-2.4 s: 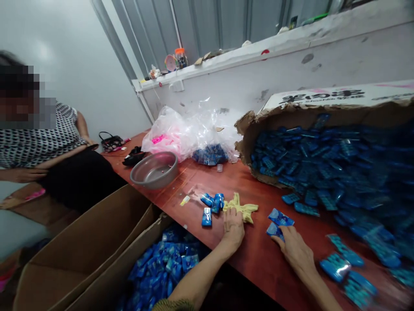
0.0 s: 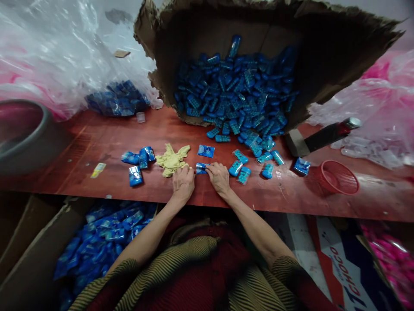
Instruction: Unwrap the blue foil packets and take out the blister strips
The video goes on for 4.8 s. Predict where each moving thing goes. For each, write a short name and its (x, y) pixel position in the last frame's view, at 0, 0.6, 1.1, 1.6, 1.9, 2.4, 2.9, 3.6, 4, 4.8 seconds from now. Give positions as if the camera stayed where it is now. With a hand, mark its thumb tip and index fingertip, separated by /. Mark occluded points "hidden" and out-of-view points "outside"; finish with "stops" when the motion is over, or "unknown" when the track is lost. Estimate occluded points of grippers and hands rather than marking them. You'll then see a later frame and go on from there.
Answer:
blue foil wrapper: (202, 168) (198, 170) (199, 176) (200, 174) (203, 174) (199, 176) (200, 177) (201, 182) (203, 181) (198, 179)
teal blister pack: (235, 168) (235, 168) (235, 168) (235, 168) (235, 168) (235, 166) (232, 168) (229, 170) (229, 170) (225, 168)
left hand: (194, 174)/(193, 174) (201, 171)/(199, 171) (203, 172)/(200, 173) (206, 171)/(202, 172) (209, 172)/(206, 174) (198, 173)/(199, 178) (198, 172)/(197, 179) (202, 175)/(201, 181) (204, 178)/(204, 182) (194, 176)/(198, 181)
right hand: (206, 169)/(205, 167) (202, 174)/(202, 167) (204, 171)/(204, 178) (208, 170)/(208, 177) (211, 169)/(211, 178) (228, 169)/(231, 166) (216, 174)/(216, 163) (209, 181)/(205, 166) (210, 182)/(204, 169) (220, 174)/(219, 164)

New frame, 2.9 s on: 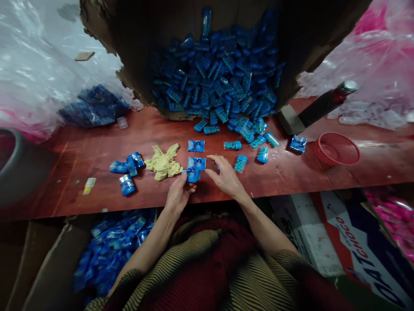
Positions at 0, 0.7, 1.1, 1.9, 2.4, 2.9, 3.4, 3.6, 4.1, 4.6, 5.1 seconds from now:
teal blister pack: (224, 160) (219, 163) (219, 163) (215, 162) (209, 177) stops
right hand: (207, 170)/(205, 158) (201, 179)/(194, 164) (202, 179)/(194, 167) (212, 169)/(210, 158) (211, 182)/(203, 173) (210, 182)/(203, 173) (209, 181)/(202, 172) (209, 181)/(202, 172) (208, 182)/(202, 172) stops

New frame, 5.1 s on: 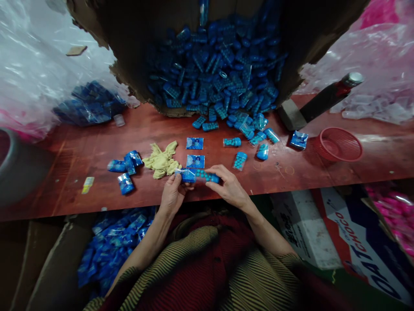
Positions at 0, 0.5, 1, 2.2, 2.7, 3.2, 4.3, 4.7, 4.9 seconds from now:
blue foil wrapper: (188, 175) (191, 173) (191, 174) (195, 173) (195, 174) (199, 178) (205, 179) stops
teal blister pack: (207, 176) (205, 177) (202, 179) (203, 179) (202, 182) (203, 187) (205, 187) hidden hidden
left hand: (182, 173)/(184, 176) (188, 172)/(191, 178) (193, 172)/(193, 175) (198, 171)/(199, 173) (198, 176)/(197, 176) (199, 178)/(201, 176) (203, 184)/(209, 182) (204, 179)/(210, 178) (204, 179)/(209, 175)
right hand: (207, 183)/(202, 172) (204, 183)/(197, 175) (202, 184)/(198, 173) (200, 185)/(202, 173) (198, 192)/(203, 166) (202, 193)/(197, 171) (204, 195)/(200, 168) (206, 186)/(200, 170) (207, 184)/(200, 169)

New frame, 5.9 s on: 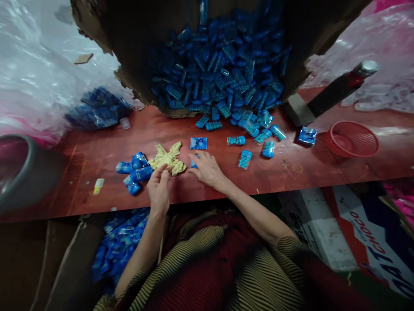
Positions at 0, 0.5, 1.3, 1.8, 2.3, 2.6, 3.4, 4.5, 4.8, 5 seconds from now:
teal blister pack: (236, 141) (236, 141) (236, 141) (236, 141) (236, 141) (236, 141) (236, 141) (224, 145) (207, 164) (210, 166)
left hand: (161, 168)/(162, 164) (169, 168)/(163, 159) (173, 164)/(165, 156) (165, 159)/(166, 158) (196, 163)/(195, 162) (195, 164)/(194, 163) (196, 162)/(197, 164) (188, 165)/(191, 171) stops
right hand: (188, 170)/(187, 156) (167, 162)/(166, 164) (202, 161)/(201, 155) (203, 160)/(201, 158) (200, 161)/(196, 159) (197, 164)/(197, 157) (201, 159)/(203, 168) (224, 151)/(221, 141) (206, 173)/(200, 158) (207, 174)/(201, 160)

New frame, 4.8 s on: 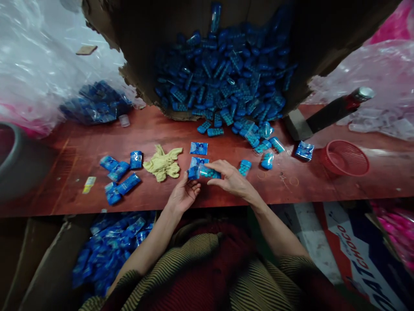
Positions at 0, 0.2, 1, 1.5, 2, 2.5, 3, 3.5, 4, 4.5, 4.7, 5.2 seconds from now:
blue foil wrapper: (193, 173) (195, 173) (195, 174) (191, 173) (192, 172) (194, 174) (197, 176) (202, 178) stops
teal blister pack: (209, 173) (211, 175) (213, 178) (207, 179) (207, 180) (208, 183) (206, 187) hidden hidden hidden hidden hidden
left hand: (188, 172)/(192, 178) (188, 171)/(194, 179) (189, 169)/(193, 176) (195, 171)/(196, 173) (196, 171)/(199, 172) (200, 173)/(202, 174) (200, 176)/(203, 171) (205, 180)/(210, 175) (206, 180)/(210, 178) (209, 180)/(213, 179) stops
right hand: (206, 181)/(202, 166) (207, 182)/(202, 167) (208, 186)/(204, 171) (204, 185)/(200, 171) (205, 185)/(204, 174) (206, 187)/(207, 178) (206, 190)/(208, 168) (208, 192)/(208, 166) (208, 193)/(206, 167) (211, 192)/(208, 170) (213, 192)/(208, 169) (212, 186)/(208, 173)

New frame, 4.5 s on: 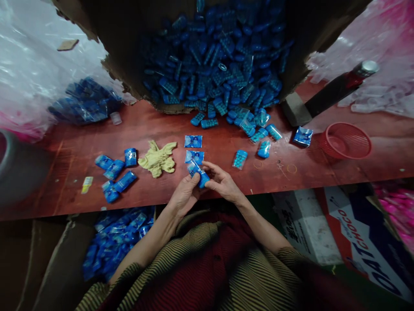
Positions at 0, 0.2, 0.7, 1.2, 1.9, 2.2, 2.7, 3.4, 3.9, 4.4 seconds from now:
blue foil wrapper: (197, 173) (198, 174) (197, 172) (154, 165) (119, 167) stops
left hand: (201, 172)/(206, 171) (203, 176)/(207, 173) (202, 174)/(207, 173) (146, 163)/(160, 161) (166, 163)/(160, 153) (169, 156)/(169, 157) (164, 150)/(164, 150) (187, 166)/(185, 169) (187, 162)/(182, 162) (185, 160)/(181, 161)
right hand: (204, 184)/(200, 163) (205, 184)/(200, 162) (205, 179)/(201, 165) (193, 175)/(192, 161) unknown

